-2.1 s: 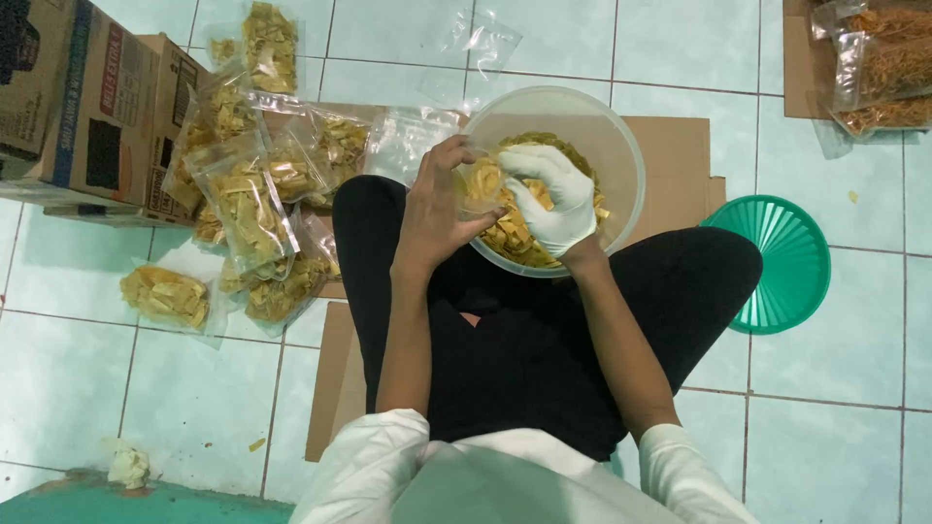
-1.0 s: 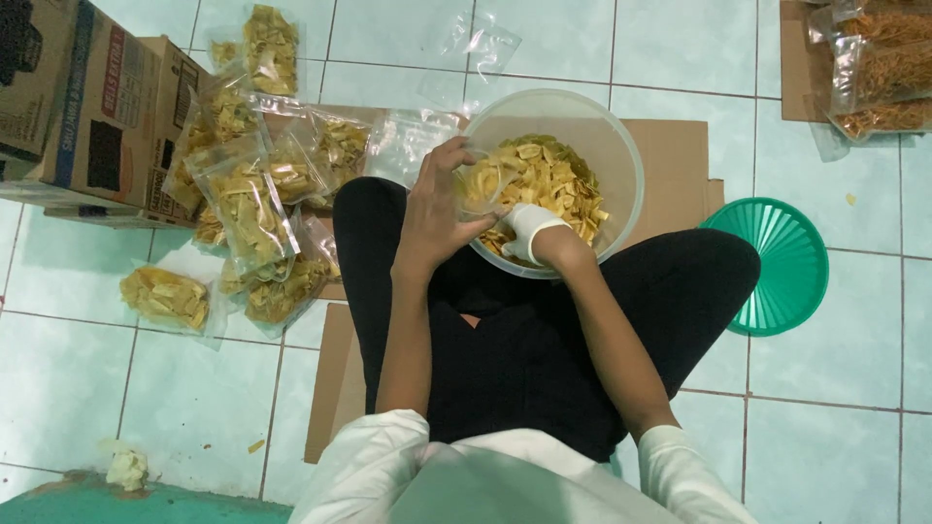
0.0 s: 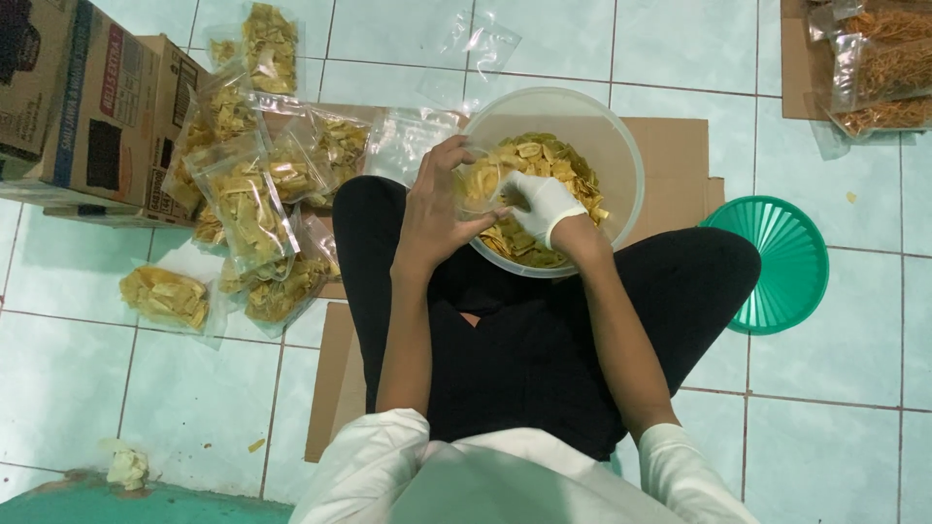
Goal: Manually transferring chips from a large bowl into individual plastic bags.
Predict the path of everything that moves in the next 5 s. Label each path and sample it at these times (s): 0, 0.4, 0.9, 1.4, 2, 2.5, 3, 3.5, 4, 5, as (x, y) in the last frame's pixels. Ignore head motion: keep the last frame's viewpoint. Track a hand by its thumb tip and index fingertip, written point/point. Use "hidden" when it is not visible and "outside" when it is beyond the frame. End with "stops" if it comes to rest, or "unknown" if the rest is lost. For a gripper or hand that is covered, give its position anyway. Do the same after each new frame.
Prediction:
right hand: (511, 208)/(507, 196) (514, 193)/(515, 182) (531, 159)/(530, 148) (518, 163)/(532, 156) (528, 158)/(512, 143) (501, 256)/(498, 227) (507, 240)/(515, 235) (502, 251)/(505, 234) (498, 233)/(497, 220) (526, 166)/(522, 151)

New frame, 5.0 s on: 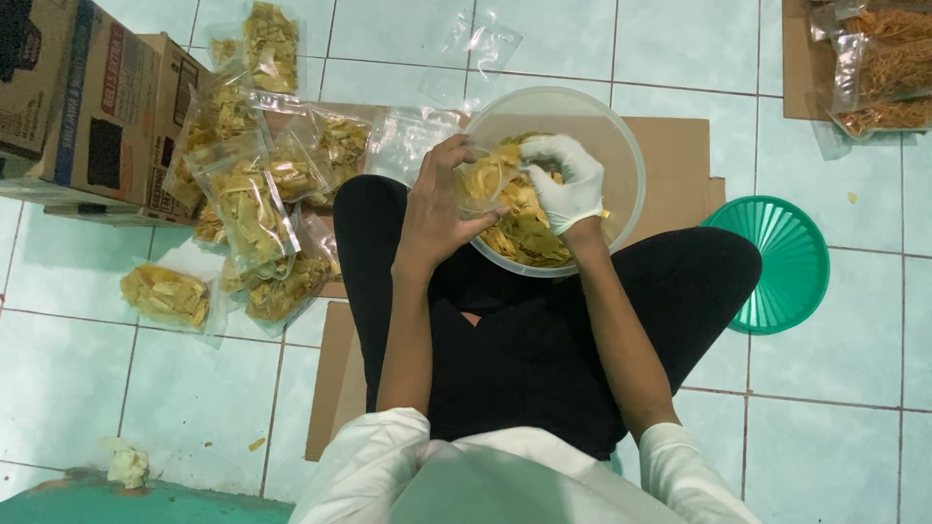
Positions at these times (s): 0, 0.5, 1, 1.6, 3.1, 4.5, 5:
right hand: (528, 165)/(524, 150) (519, 164)/(519, 157) (541, 151)/(529, 123) (515, 258)/(514, 236) (503, 204)/(498, 201) stops

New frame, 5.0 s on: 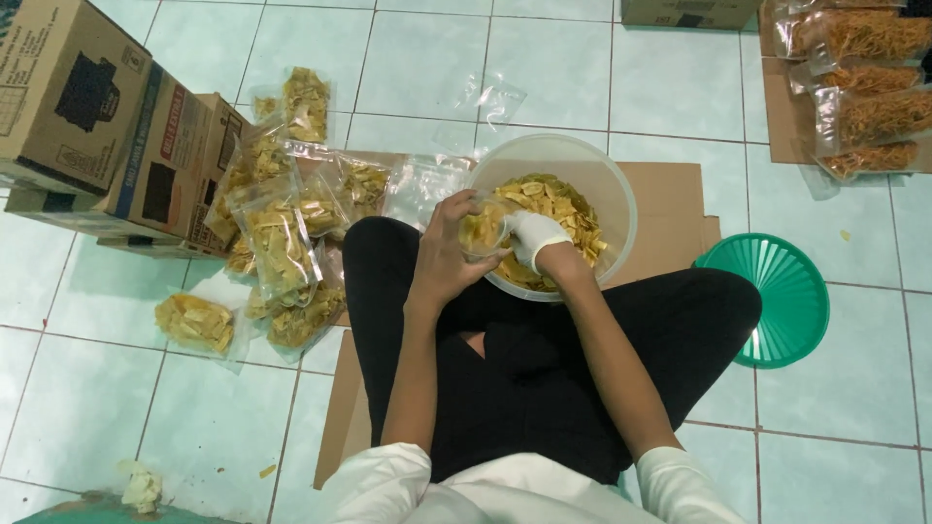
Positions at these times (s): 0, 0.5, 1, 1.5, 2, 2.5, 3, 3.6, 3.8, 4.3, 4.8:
right hand: (507, 236)/(503, 232) (505, 236)/(500, 233) (503, 233)/(503, 234) (503, 237)/(499, 235) (523, 194)/(516, 183) (498, 226)/(483, 217) (529, 206)/(501, 193) (511, 274)/(512, 254) (524, 276)/(521, 256) (525, 269)/(519, 255) (517, 265)/(517, 249)

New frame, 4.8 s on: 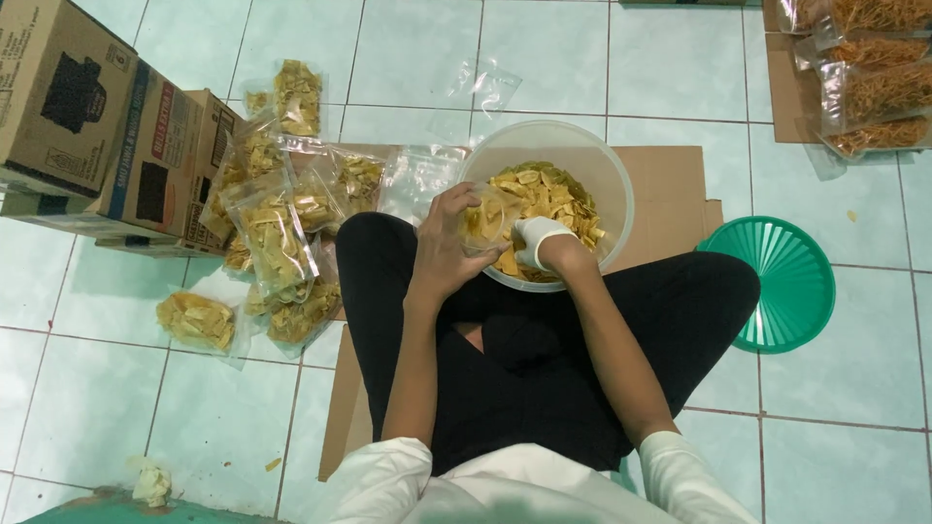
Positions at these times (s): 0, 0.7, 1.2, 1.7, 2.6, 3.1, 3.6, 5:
right hand: (518, 256)/(518, 240) (502, 220)/(498, 191) (520, 184)/(533, 146) (490, 218)/(497, 172) (519, 185)/(518, 173) (524, 272)/(528, 246) (530, 239)/(519, 228) (519, 232)/(512, 223)

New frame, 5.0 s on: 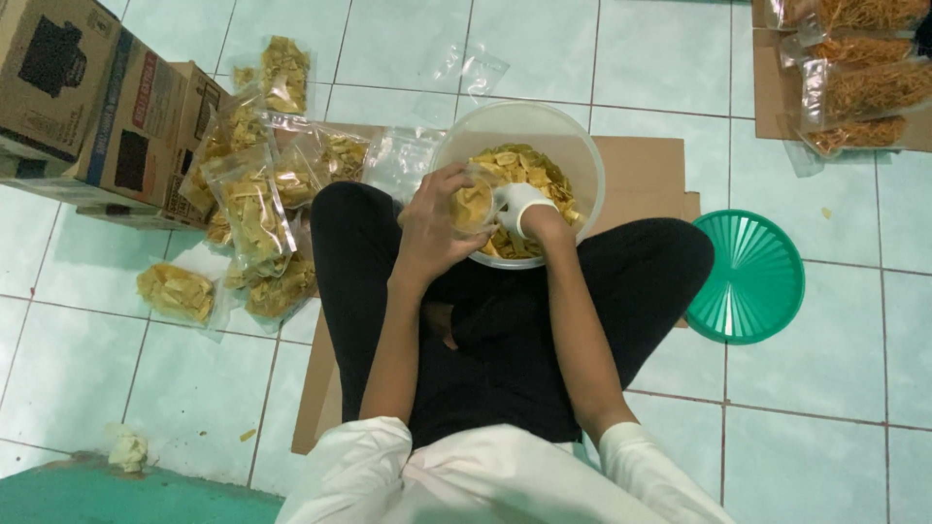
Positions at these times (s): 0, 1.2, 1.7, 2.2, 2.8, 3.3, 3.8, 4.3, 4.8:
clear plastic bag of yellow chips: (472, 202) (467, 201) (458, 201) (455, 199) (452, 196) (453, 198) (453, 197) (448, 199) (456, 196)
left hand: (496, 228)/(471, 186) (484, 229)/(461, 184) (485, 221)/(454, 178) (482, 223)/(445, 175) stops
right hand: (501, 215)/(496, 206) (499, 170)/(500, 150) (485, 193)/(463, 182) (514, 263)/(511, 225) (531, 233)/(531, 228) (528, 203)/(528, 192) (511, 193)/(510, 178) (454, 204)/(452, 174) (487, 193)/(491, 160)

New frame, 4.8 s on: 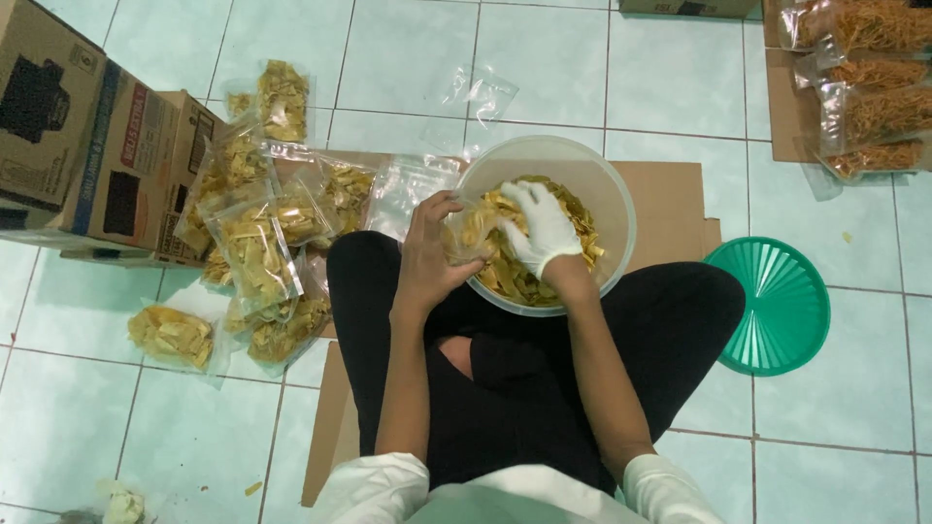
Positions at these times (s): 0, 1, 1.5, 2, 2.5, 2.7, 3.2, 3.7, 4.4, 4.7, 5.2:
left hand: (489, 256)/(461, 207) (496, 255)/(463, 207) (497, 256)/(464, 206) (499, 257)/(443, 174) (502, 263)/(459, 188) stops
right hand: (500, 224)/(503, 190) (519, 266)/(512, 250) (510, 226)/(507, 220) (539, 191)/(550, 180) (499, 215)/(496, 196) (512, 211)/(515, 182) (524, 293)/(519, 259) (525, 260)/(514, 252) (514, 221)/(513, 210) (516, 216)/(507, 196) (514, 230)/(513, 219)

